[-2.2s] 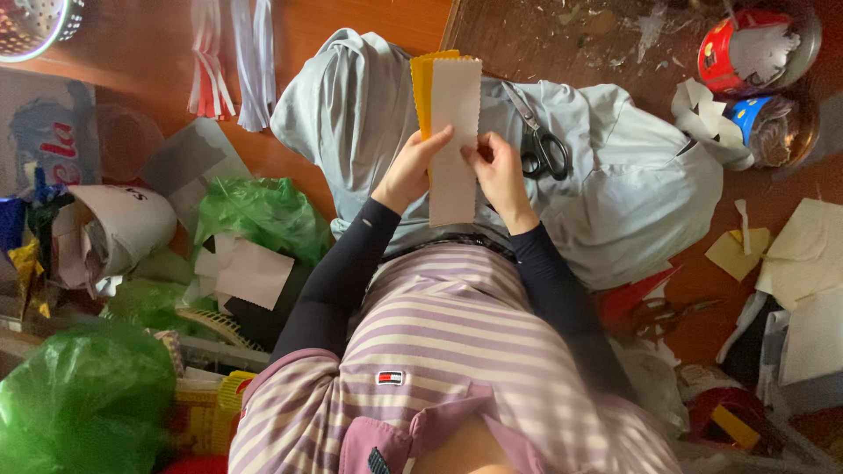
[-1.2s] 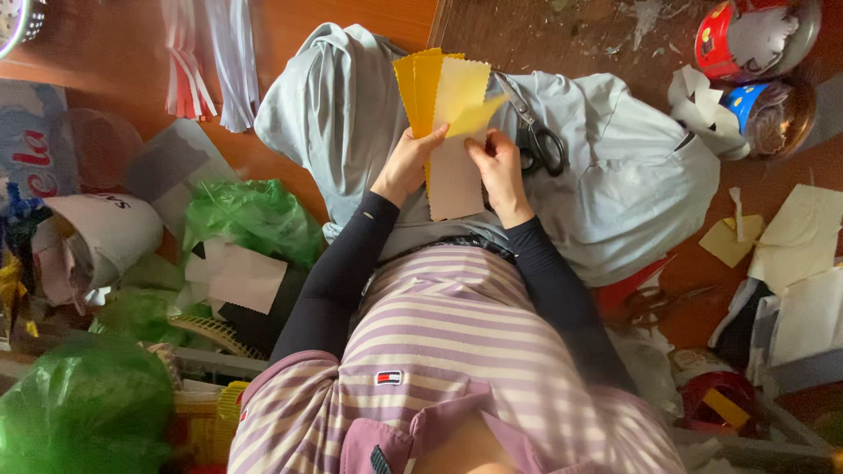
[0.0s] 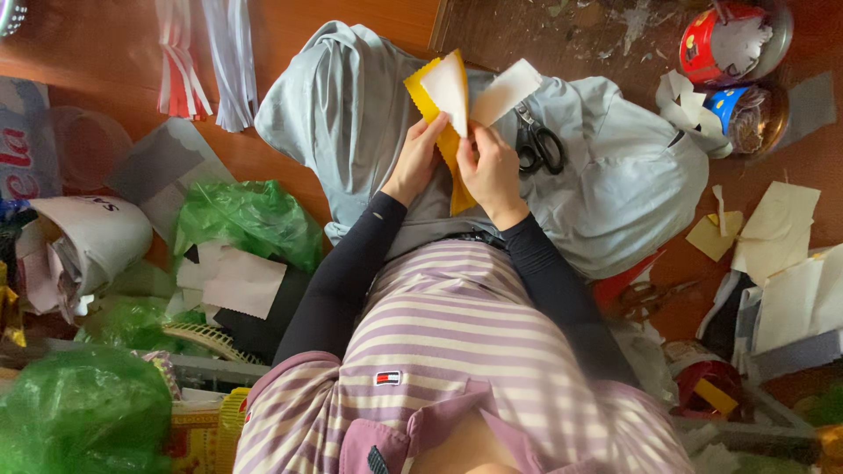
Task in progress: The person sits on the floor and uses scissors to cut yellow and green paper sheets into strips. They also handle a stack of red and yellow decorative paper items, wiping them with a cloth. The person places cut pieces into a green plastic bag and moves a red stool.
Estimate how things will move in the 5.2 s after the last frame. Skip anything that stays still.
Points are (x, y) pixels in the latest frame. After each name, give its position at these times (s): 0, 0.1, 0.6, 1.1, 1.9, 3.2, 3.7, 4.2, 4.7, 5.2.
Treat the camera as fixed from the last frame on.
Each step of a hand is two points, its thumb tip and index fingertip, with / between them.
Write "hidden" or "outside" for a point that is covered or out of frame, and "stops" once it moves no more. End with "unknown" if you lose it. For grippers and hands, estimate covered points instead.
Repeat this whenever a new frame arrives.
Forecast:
yellow paper strips with white backs: (441, 125) (443, 125) (447, 125) (435, 111) (451, 133) (444, 165) (458, 173) (491, 130) (488, 139) (467, 163)
yellow paper strips with white backs: (501, 95) (509, 95) (526, 91) (511, 104) (543, 162) stops
left hand: (441, 117)/(455, 114) (443, 117)/(457, 113) (461, 123)/(465, 118) (449, 120)/(453, 116) (429, 121)/(438, 110) (453, 143)/(473, 126) (464, 176)/(485, 172) (415, 158)/(423, 132) (407, 147)/(420, 112) (383, 169)/(403, 154)
right hand: (462, 139)/(467, 126) (468, 138)/(470, 129) (467, 138)/(470, 125) (493, 130)/(494, 142) (474, 137)/(479, 144) (490, 132)/(496, 100) (486, 125)/(479, 109) (562, 105)/(553, 107) (565, 128)/(553, 133) (560, 159)/(552, 148)

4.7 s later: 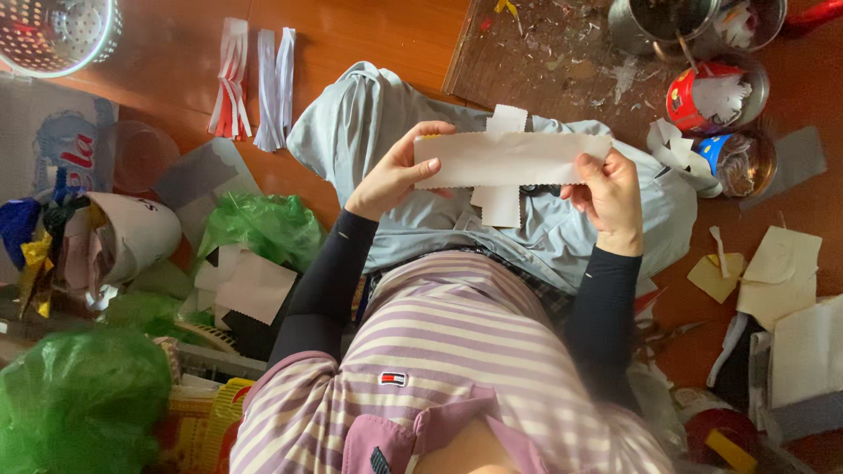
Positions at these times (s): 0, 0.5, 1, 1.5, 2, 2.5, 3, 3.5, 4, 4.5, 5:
black-handled pinking scissors: (532, 190) (532, 190) (532, 190) (532, 190) (532, 190) (532, 190) (532, 190) (532, 190) (540, 169) (545, 156) (567, 169)
yellow paper strips with white backs: (511, 159) (491, 181) (495, 204) (496, 215) (495, 191) (492, 192) (489, 213) (528, 174) (533, 146) (409, 144) (419, 165)
left hand: (437, 160)/(451, 131) (412, 181)/(432, 168) (390, 236)/(440, 204) (498, 216)/(500, 232) (498, 190)/(500, 206) (489, 181)/(499, 205) (487, 204)/(493, 226) (490, 192)/(494, 216) (449, 147)/(464, 148) (385, 89)/(399, 96) (416, 105)/(418, 127)
right hand: (584, 154)/(571, 159) (578, 182)/(571, 172) (578, 199)/(572, 206) (570, 189)/(544, 186) (524, 173)/(512, 176) (501, 175)/(496, 179) (569, 140)/(558, 146) (537, 150)/(530, 156) (577, 131)/(569, 126) (534, 173)/(533, 162) (588, 186)/(580, 159)

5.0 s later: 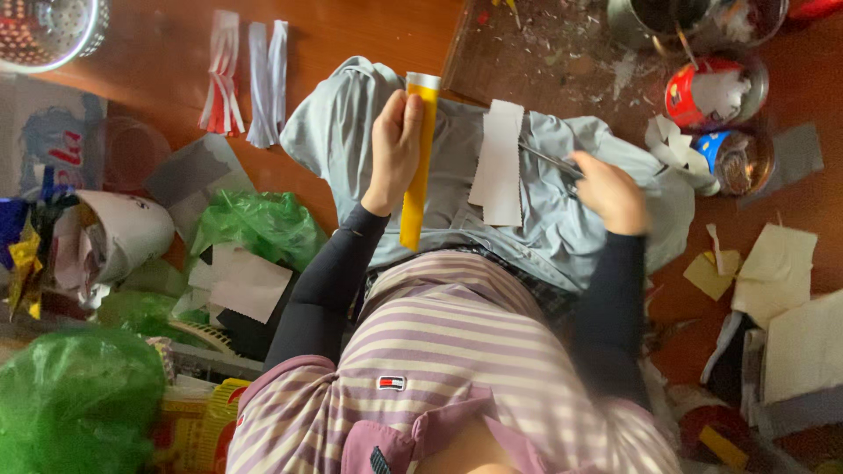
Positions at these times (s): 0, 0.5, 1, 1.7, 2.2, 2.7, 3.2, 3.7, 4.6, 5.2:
black-handled pinking scissors: (566, 167) (456, 195) (447, 195) (450, 192) (447, 188) (444, 189) (444, 188) (443, 188) (437, 189) (425, 198)
yellow paper strips with white backs: (419, 161) (437, 158) (442, 151) (439, 139) (440, 120) (437, 106) (428, 102) (424, 100) (414, 110) (241, 147)
left hand: (417, 100)/(419, 123) (445, 97)/(433, 118) (435, 109)/(435, 124) (430, 111)/(432, 128) (428, 113)/(431, 125) (423, 111)/(428, 124) (420, 114)/(428, 129) (414, 111)/(424, 130) (407, 108)/(413, 125) (250, 146)/(231, 124)
right hand: (584, 183)/(576, 156) (448, 230)/(462, 161) (431, 204)/(449, 163) (431, 214)/(441, 171) (427, 209)/(438, 177) (427, 209)/(441, 173) (425, 211)/(438, 166) (429, 208)/(439, 165) (424, 217)/(437, 171) (437, 235)/(439, 182)

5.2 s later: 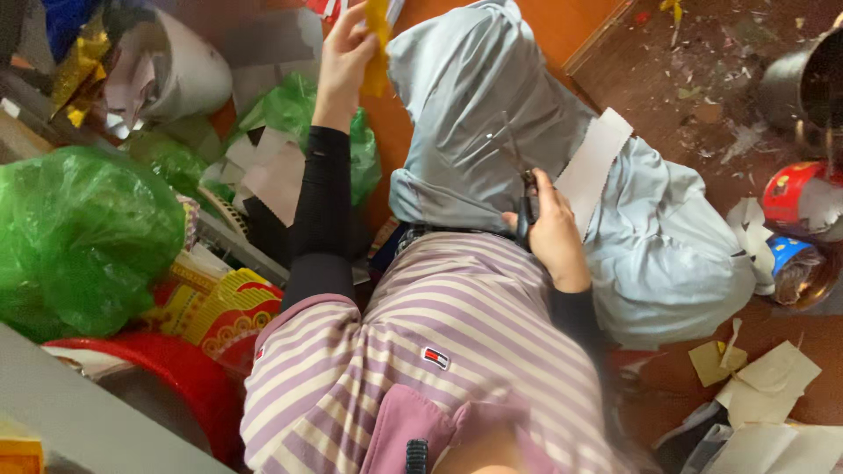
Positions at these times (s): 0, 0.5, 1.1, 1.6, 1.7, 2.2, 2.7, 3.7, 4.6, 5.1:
black-handled pinking scissors: (526, 178) (553, 185) (646, 235) (606, 201) (608, 201) (603, 232) stops
yellow paper strips with white backs: (377, 33) (354, 77) (364, 85) stops
yellow paper strips with white backs: (590, 169) (590, 169) (603, 197) (612, 150) (615, 159) (618, 204) (612, 211) (633, 189) (612, 217) (619, 197)
left hand: (375, 38)/(370, 6) (374, 88)/(363, 96) (614, 182)/(635, 122) (588, 146)/(612, 147) (592, 156)/(622, 157) (585, 207)/(614, 201) (600, 207)/(618, 205) (560, 152)/(580, 138) (590, 206)/(604, 211) (594, 208)/(593, 213)
right hand: (505, 218)/(537, 170) (526, 216)/(567, 171) (615, 238)/(663, 231) (576, 230)/(597, 201) (594, 222)/(606, 211) (652, 196)/(666, 196) (662, 200)/(681, 183) (694, 228)/(688, 225) (691, 239)/(684, 237) (634, 204)/(618, 199)

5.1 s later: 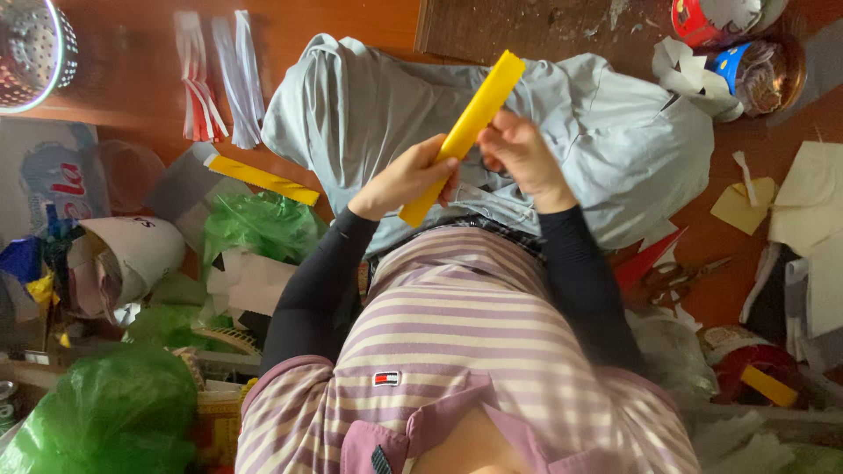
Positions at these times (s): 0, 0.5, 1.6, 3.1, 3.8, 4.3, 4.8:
black-handled pinking scissors: (480, 172) (480, 172) (480, 172) (469, 119) (410, 145) (411, 151) (410, 154)
yellow paper strips with white backs: (464, 137) (461, 140) (464, 182) (378, 139) (385, 127) (386, 118) (381, 99)
left hand: (456, 160)/(463, 161) (448, 147)/(465, 164) (458, 176)/(457, 179) (358, 77)/(372, 91) (361, 80)/(371, 96) stops
right hand: (484, 131)/(477, 133) (452, 136)/(450, 135) (477, 172)/(473, 160) (467, 146)/(477, 87) (391, 184)/(401, 129) (395, 187)/(404, 133) (393, 191)/(399, 135)

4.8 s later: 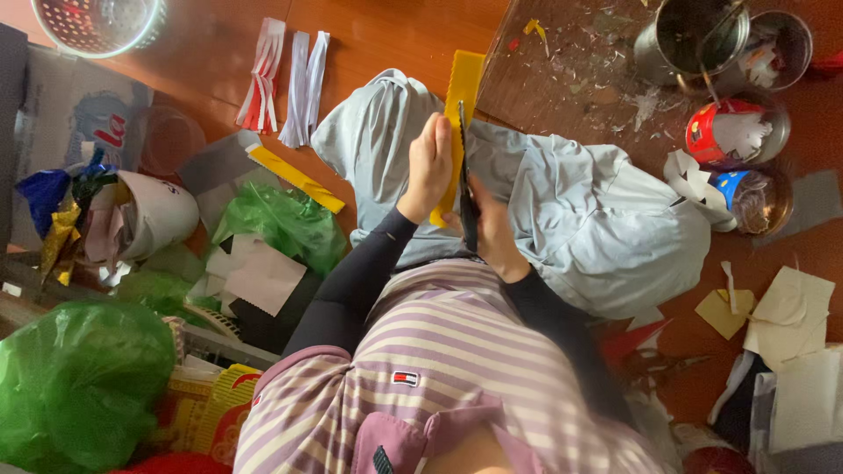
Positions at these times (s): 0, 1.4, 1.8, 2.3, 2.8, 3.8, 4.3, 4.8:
black-handled pinking scissors: (466, 190) (460, 192) (466, 186) (462, 194) (462, 193) (458, 197) (466, 209) (474, 202)
yellow paper strips with white backs: (456, 137) (449, 114) (455, 110) (452, 115) (450, 118) (425, 120) (415, 92) (438, 107)
left hand: (444, 121)/(448, 134) (437, 122)/(441, 137) (440, 128)/(445, 142) (436, 124)/(442, 141) (436, 122)/(441, 138) (400, 95)/(433, 117) (411, 95)/(415, 84) (435, 125)/(434, 125)
right hand: (444, 217)/(461, 172) (437, 229)/(462, 166) (443, 213)/(465, 167) (441, 221)/(457, 175) (442, 221)/(462, 175) (448, 225)/(462, 181) (459, 248)/(466, 198) (463, 232)/(472, 181)

